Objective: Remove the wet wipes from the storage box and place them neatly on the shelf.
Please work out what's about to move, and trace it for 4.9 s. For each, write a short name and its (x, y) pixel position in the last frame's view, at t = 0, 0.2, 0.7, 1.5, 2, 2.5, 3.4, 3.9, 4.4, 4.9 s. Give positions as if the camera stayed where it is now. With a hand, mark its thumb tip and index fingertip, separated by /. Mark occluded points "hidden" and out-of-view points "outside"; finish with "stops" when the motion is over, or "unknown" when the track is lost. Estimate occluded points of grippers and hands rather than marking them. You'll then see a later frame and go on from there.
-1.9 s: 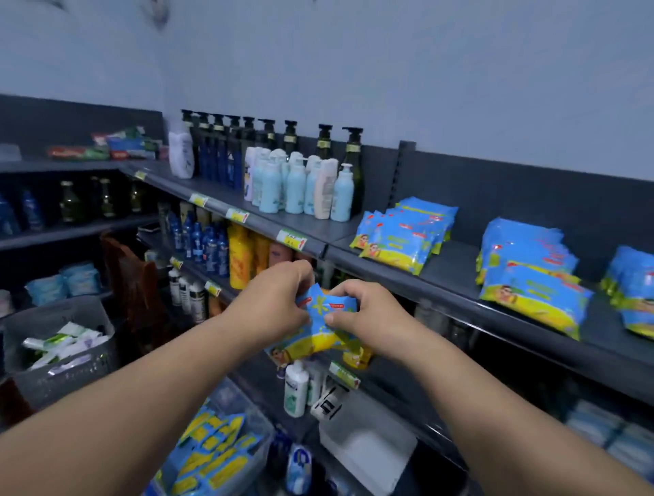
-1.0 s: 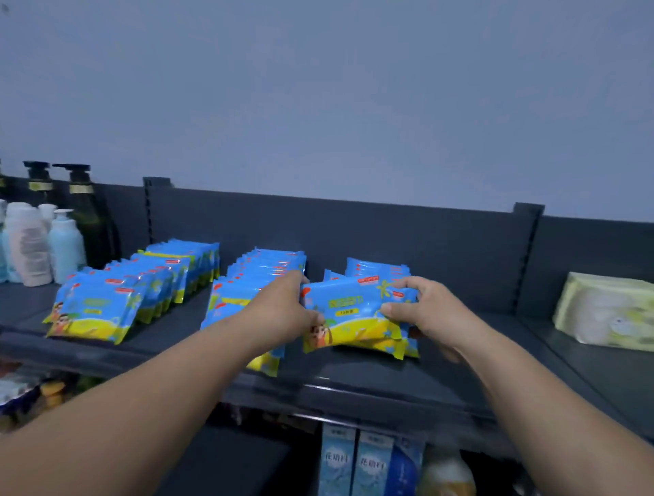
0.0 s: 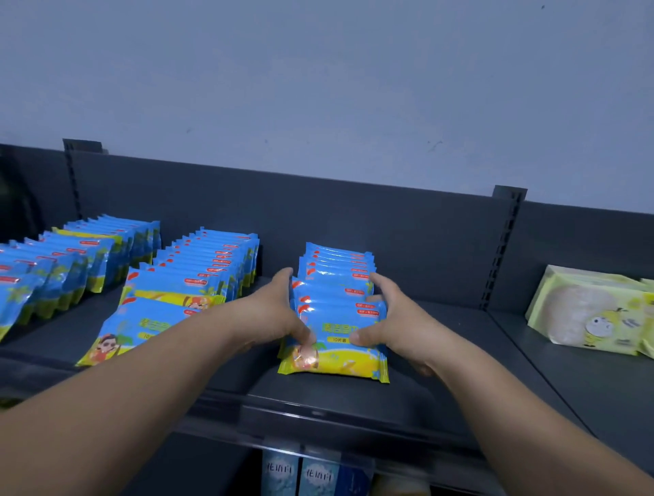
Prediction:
bunch of blue and yellow wet wipe packs: (335, 342) (338, 318) (334, 326) (331, 319) (330, 325) (369, 304) stops
left hand: (313, 345)/(297, 276) (317, 322)/(288, 238) (309, 339)/(292, 268) (308, 340)/(299, 272) (307, 342)/(293, 258) (229, 329)/(221, 246) outside unknown
right hand: (349, 348)/(364, 277) (349, 324)/(372, 249) (356, 339)/(364, 267) (345, 334)/(367, 258) (325, 319)/(356, 257) (248, 320)/(274, 254) outside unknown

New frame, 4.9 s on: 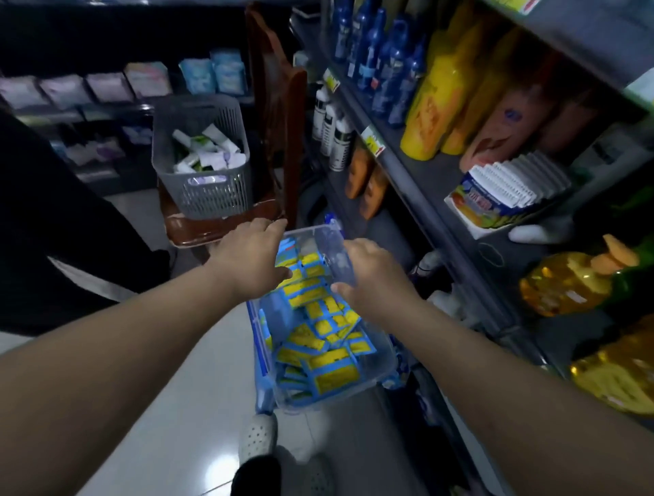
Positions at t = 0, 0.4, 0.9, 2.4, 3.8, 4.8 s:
bunch of blue and yellow wet wipe packs: (293, 260) (293, 260) (289, 258) (355, 267) hidden hidden
left hand: (292, 270)/(282, 213) (279, 263)/(277, 228) (277, 266)/(273, 242) (347, 273)/(343, 249) unknown
right hand: (331, 282)/(342, 239) (304, 264)/(316, 240) (294, 259)/(303, 242) (358, 262)/(365, 222) unknown

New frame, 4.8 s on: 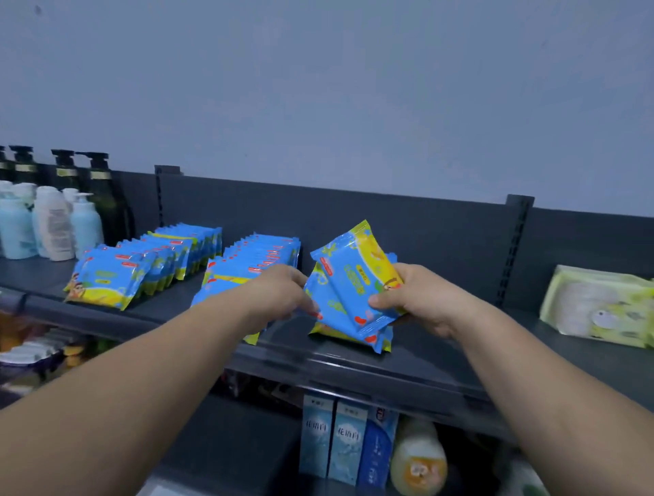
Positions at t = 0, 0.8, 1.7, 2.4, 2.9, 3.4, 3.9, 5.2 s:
bunch of blue and yellow wet wipe packs: (353, 283) (381, 320) (366, 313) (353, 280) (355, 319) (353, 327) (359, 315) (337, 338)
left hand: (319, 316)/(317, 303) (333, 325)/(319, 317) (345, 327)/(332, 308) (351, 303)/(354, 297) (332, 315)/(342, 301) (339, 323)/(328, 303) (343, 320)/(322, 268) (304, 304)/(290, 250)
right hand: (369, 307)/(363, 291) (404, 330)/(409, 315) (375, 320)/(380, 309) (364, 291)/(354, 287) (381, 298)/(386, 293) (376, 332)/(377, 319) (379, 292)/(390, 288) (316, 291)/(322, 262)

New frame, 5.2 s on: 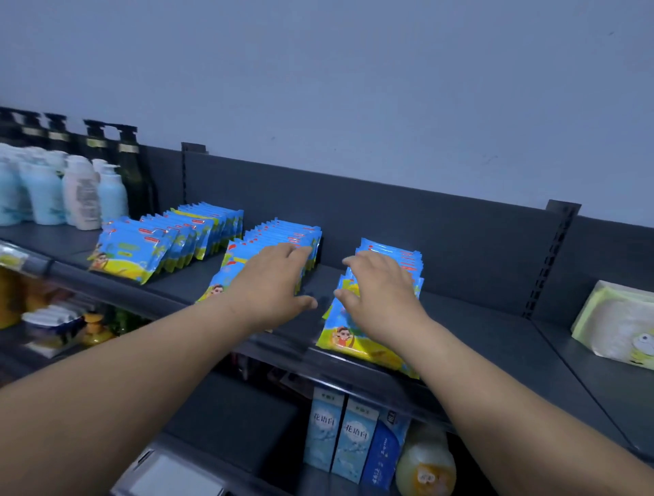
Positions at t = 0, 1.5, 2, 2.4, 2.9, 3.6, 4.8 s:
left hand: (321, 297)/(311, 239) outside outside outside outside outside outside
right hand: (335, 285)/(342, 255) outside outside outside outside outside outside

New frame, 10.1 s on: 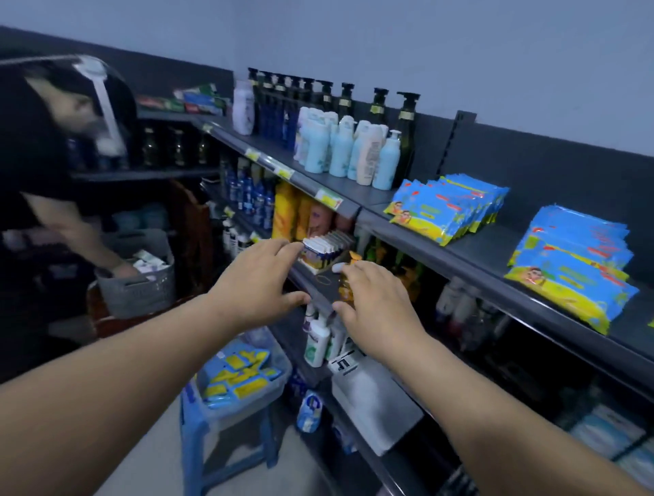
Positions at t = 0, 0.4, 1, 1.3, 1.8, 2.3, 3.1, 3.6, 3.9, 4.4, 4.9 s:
blue and yellow wet wipe pack: hidden hidden (207, 336) (207, 336) (207, 336) (210, 337) (212, 321) (204, 278) (214, 257) (239, 250) (304, 250)
blue and yellow wet wipe pack: hidden hidden (225, 327) (225, 327) (225, 327) (222, 330) (220, 328) (224, 290) (229, 266) (266, 271) (356, 286)
left hand: (318, 294)/(307, 233) (219, 298)/(208, 247) (211, 282)/(199, 254) (211, 294)/(203, 273) (208, 315)/(207, 297) (210, 349)/(206, 328) (198, 326)/(201, 323) (187, 281)/(191, 280) (201, 258)/(200, 254) (228, 243)/(219, 242) (309, 239)/(296, 239)
right hand: (331, 297)/(339, 262) (244, 306)/(255, 275) (234, 288)/(239, 272) (234, 299)/(239, 286) (228, 317)/(232, 303) (225, 342)/(219, 322) (232, 324)/(231, 324) (232, 284)/(237, 285) (229, 251)/(237, 258) (280, 267)/(283, 260) (351, 252)/(365, 261)

